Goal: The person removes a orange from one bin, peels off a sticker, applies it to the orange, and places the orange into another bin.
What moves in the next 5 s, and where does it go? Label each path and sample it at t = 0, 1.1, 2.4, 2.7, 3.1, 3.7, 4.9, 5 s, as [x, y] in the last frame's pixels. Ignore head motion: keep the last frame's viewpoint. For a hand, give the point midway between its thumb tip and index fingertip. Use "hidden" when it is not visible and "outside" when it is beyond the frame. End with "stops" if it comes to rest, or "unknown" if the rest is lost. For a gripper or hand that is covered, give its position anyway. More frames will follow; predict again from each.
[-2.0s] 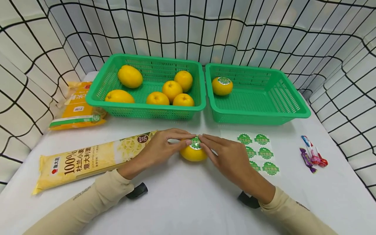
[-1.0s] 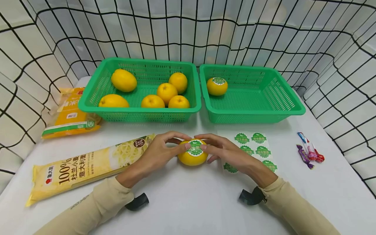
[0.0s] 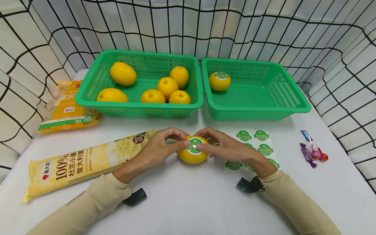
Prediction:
orange with green sticker: [193, 150] [192, 150] [192, 151] [207, 147] [253, 108] [250, 83] [240, 83] [240, 83]
left hand: [181, 142] [182, 141] [180, 142] [191, 124] [215, 88] [209, 85] [206, 88] unknown
right hand: [189, 142] [185, 145] [182, 151] [197, 144] [241, 102] [235, 79] [231, 81] [231, 81]

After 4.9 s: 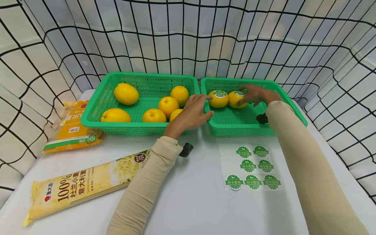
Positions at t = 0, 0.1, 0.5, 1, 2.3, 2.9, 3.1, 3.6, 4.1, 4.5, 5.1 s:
oval orange: [179, 95] [179, 95] [179, 95] [179, 95] [179, 95] [179, 95] [179, 95] [180, 96] [181, 97] [182, 89] [178, 76]
right hand: [229, 97] [229, 97] [232, 92] [225, 108] [188, 115] stops

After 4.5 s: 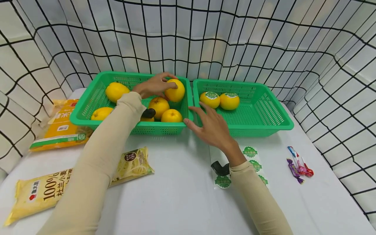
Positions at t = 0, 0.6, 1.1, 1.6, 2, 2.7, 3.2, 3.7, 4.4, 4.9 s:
oval orange: [175, 90] [170, 77] [183, 159] [181, 163] [180, 162] [180, 163] [183, 163] stops
round green sticker: [223, 181] [223, 181] [223, 181] [223, 181] [223, 181] [222, 180] [224, 179] [203, 162] [188, 161] [188, 161]
left hand: [171, 83] [157, 65] [175, 143] [176, 154] [175, 158] [173, 159] [175, 160] stops
right hand: [180, 114] [180, 114] [183, 113] [184, 113] [204, 124] [215, 179] [217, 174] [201, 158] [184, 156] [184, 155]

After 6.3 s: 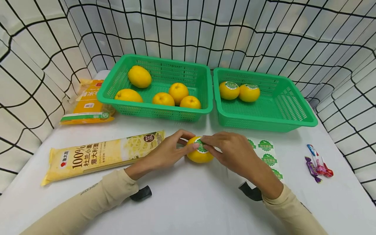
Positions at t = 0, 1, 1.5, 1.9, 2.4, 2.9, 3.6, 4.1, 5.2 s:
round green sticker: [202, 146] [201, 146] [202, 148] [203, 149] [200, 152] [202, 152] [202, 154] [202, 153] [204, 150]
right hand: [196, 144] [199, 140] [195, 145] [198, 145] [195, 145] [193, 143] [198, 143] [195, 149] [191, 154]

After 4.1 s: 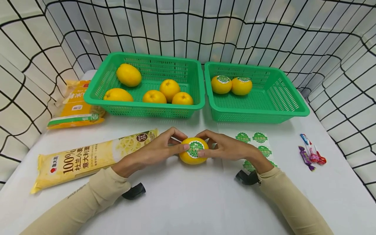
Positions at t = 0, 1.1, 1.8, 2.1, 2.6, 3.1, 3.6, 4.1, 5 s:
oval orange: [194, 151] [195, 150] [198, 149] [220, 143] [251, 102] [226, 90] [225, 99] stops
round green sticker: [196, 149] [198, 147] [201, 147] [224, 141] [260, 98] [224, 88] [225, 95] stops
left hand: [181, 142] [181, 143] [183, 137] [203, 116] [213, 85] [208, 90] [208, 92] stops
right hand: [189, 147] [185, 151] [188, 147] [208, 141] [241, 100] [213, 90] [213, 95] stops

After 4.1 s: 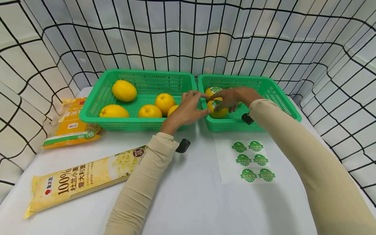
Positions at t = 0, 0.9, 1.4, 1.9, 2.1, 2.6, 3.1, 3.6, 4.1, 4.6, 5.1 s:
left hand: [202, 104] [202, 104] [201, 105] [202, 105] [202, 105] [201, 105] [201, 106] [189, 95] [161, 66] [166, 87] [169, 101]

